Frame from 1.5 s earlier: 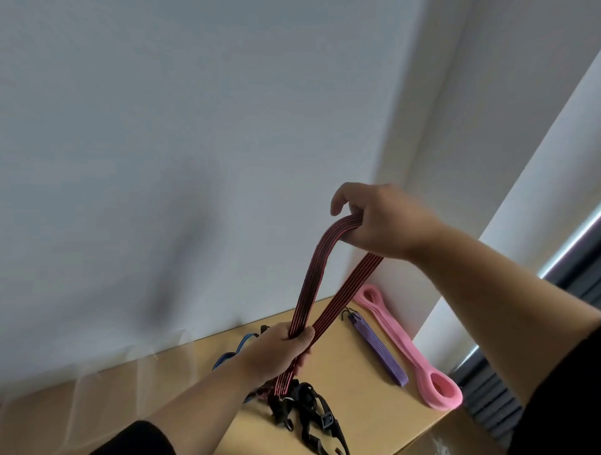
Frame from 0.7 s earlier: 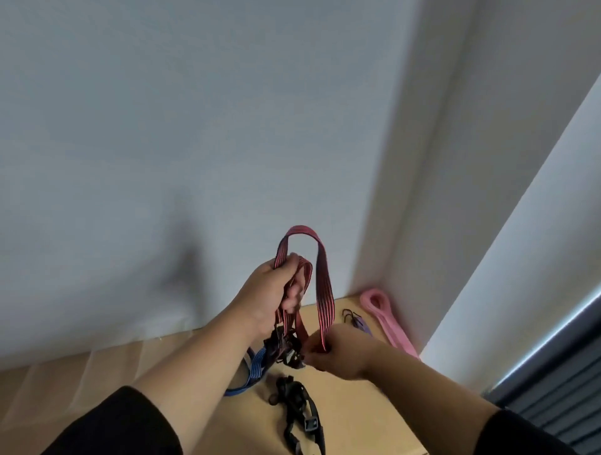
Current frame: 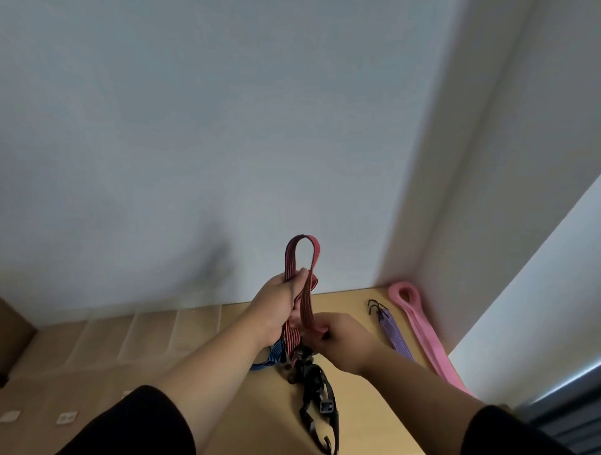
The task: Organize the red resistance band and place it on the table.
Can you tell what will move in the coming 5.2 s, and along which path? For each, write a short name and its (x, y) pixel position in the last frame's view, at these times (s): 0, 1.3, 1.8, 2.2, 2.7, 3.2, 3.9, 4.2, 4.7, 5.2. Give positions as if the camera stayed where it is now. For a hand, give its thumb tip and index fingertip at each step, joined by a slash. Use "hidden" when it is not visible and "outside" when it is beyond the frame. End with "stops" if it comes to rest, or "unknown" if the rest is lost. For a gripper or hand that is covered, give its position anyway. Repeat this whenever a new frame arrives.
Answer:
red striped elastic band: (304, 281) (330, 316) (396, 380) (406, 444) (420, 420) (432, 388) (403, 421) (418, 432) (476, 394) (451, 307)
tangled black straps: (305, 371) (324, 394) stops
left hand: (308, 268)/(308, 297) (283, 356)/(271, 381) (308, 395)/(297, 430) (333, 410)/(304, 453) (334, 414)/(318, 446) (325, 412)/(315, 438) (311, 445)/outside outside outside (400, 450)/(399, 438)
right hand: (304, 334)/(306, 340) (400, 283)/(423, 274) (496, 315)/(549, 343) (516, 434)/(578, 451) (540, 416)/(583, 433) (568, 333)/(594, 361) (514, 366)/(568, 368) (528, 373)/(581, 371) outside/(596, 287) (545, 254)/(538, 207)

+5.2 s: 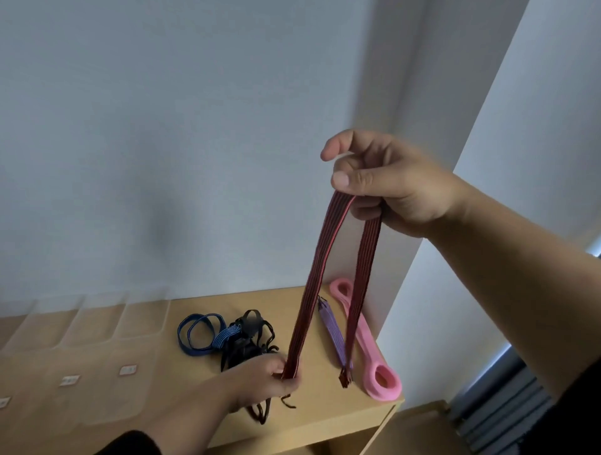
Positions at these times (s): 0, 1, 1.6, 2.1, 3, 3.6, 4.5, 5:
red striped elastic band: (324, 253) (363, 318) (344, 283) (347, 262) (347, 321) (297, 333) (324, 298) (332, 303)
left hand: (303, 384)/(307, 379) (330, 391)/(334, 381) (330, 301)/(323, 310) (344, 270)/(343, 262) (347, 268)/(345, 257) (282, 276)/(279, 276) (319, 280)/(318, 278) (321, 285)/(321, 284)
right hand: (330, 189)/(327, 165) (360, 227)/(371, 219) (398, 237)/(407, 232) (363, 365)/(360, 330) (312, 352)/(318, 341) (301, 368)/(308, 364) (331, 342)/(332, 338) (336, 338)/(340, 339)

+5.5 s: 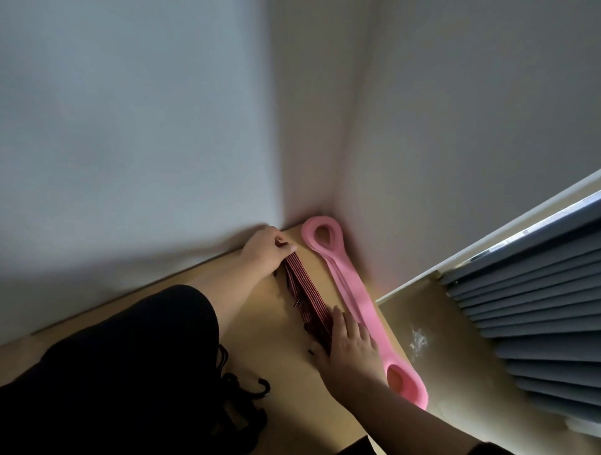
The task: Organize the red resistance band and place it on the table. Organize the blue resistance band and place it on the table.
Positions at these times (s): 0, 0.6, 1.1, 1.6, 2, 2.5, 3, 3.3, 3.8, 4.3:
red striped elastic band: (307, 293) (302, 287) (283, 310) stops
blue striped elastic band: (97, 379) (97, 379) (97, 379) (112, 377) (118, 377) (59, 371) (34, 369) (48, 367) outside (52, 401)
tangled black straps: (239, 399) (239, 399) (239, 399) (239, 399) (203, 401) (145, 441) (88, 438) (86, 446) outside outside
left hand: (293, 245)/(283, 241) (280, 254)/(273, 255) (207, 315)/(210, 312) (132, 405)/(133, 399) (142, 409)/(139, 398) (2, 402)/(19, 394) outside outside outside (25, 438)/(27, 381)
right hand: (313, 336)/(337, 301) (308, 333)/(328, 295) (254, 357)/(260, 313) (204, 361)/(206, 356) (163, 355)/(153, 345) (70, 394)/(54, 406) (60, 402)/(43, 411) (65, 385)/(54, 406) (27, 429)/(22, 391) outside

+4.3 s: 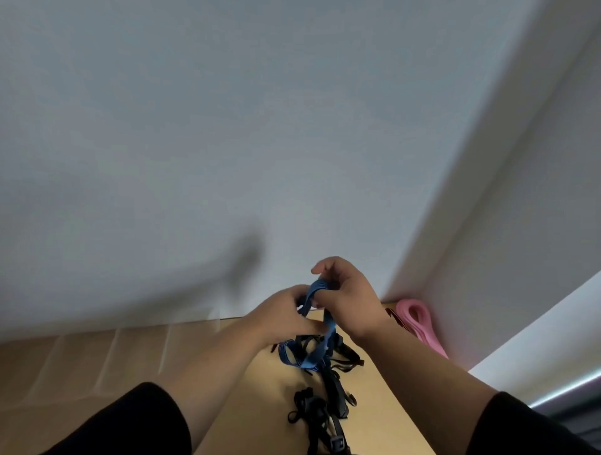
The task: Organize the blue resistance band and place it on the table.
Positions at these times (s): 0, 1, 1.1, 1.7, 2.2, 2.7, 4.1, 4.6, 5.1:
blue striped elastic band: (319, 324) (320, 267) (322, 278) (314, 270) (320, 265) (379, 352) outside (565, 309) (506, 325)
left hand: (329, 327)/(327, 303) (311, 294)/(309, 290) (320, 309)/(322, 305) (325, 271)/(324, 270) (327, 278)/(321, 276) (348, 329)/(357, 313) outside outside (597, 284)/(573, 319)
right hand: (316, 295)/(310, 276) (337, 273)/(336, 279) (338, 270)/(334, 271) (337, 305)/(322, 310) (334, 327)/(329, 333) (403, 273)/(390, 268) (567, 411)/(512, 359) (463, 427)/(439, 386) (452, 406)/(450, 401)

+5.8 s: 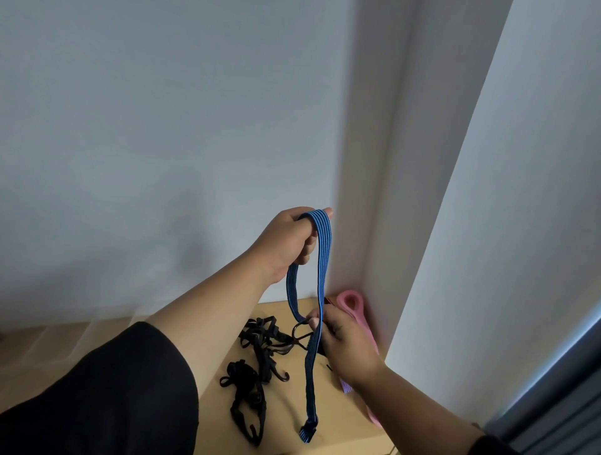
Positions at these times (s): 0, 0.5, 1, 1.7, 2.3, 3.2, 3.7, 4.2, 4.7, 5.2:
blue striped elastic band: (323, 258) (322, 263) (341, 239) (326, 274) (310, 275) (285, 280) (284, 274) (283, 282) (272, 288) (274, 303)
left hand: (331, 212)/(312, 233) (328, 212)/(310, 235) (359, 178)/(331, 199) (332, 190)/(333, 193) (294, 182)/(299, 194) (238, 204)/(246, 195) (263, 198)/(262, 217) (268, 189)/(256, 199) (267, 196)/(239, 211) (217, 233)/(237, 229)
right hand: (313, 318)/(307, 323) (317, 311)/(316, 309) (310, 310)/(297, 292) (316, 295)/(318, 306) (313, 325)/(326, 336) (324, 359)/(329, 366) (325, 357)/(326, 361) (328, 361)/(332, 373) (325, 373)/(340, 380) (366, 378)/(371, 379)

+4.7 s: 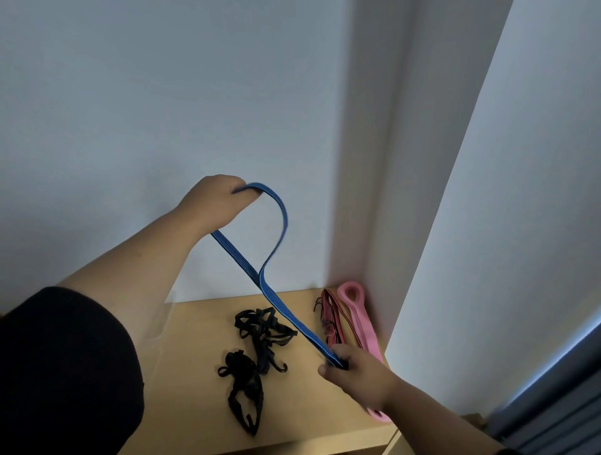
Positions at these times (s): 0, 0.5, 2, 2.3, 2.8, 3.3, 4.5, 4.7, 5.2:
blue striped elastic band: (264, 281) (267, 296) (339, 289) (346, 328) (337, 320) (316, 335) (330, 321) stops
left hand: (258, 186)/(228, 201) (209, 224)/(228, 221) (355, 296)/(360, 288) (378, 275)/(352, 276) (336, 272)/(341, 264) (309, 307)/(308, 304) (327, 295)/(328, 293) (328, 296)/(327, 291) (331, 295)/(329, 288)
right hand: (318, 367)/(334, 374) (360, 372)/(365, 374) (384, 340)/(390, 346) (352, 367)/(338, 355) (320, 373)/(329, 366) (317, 364)/(324, 366) (331, 348)/(345, 349) (322, 343)/(350, 336) (321, 343)/(345, 329)

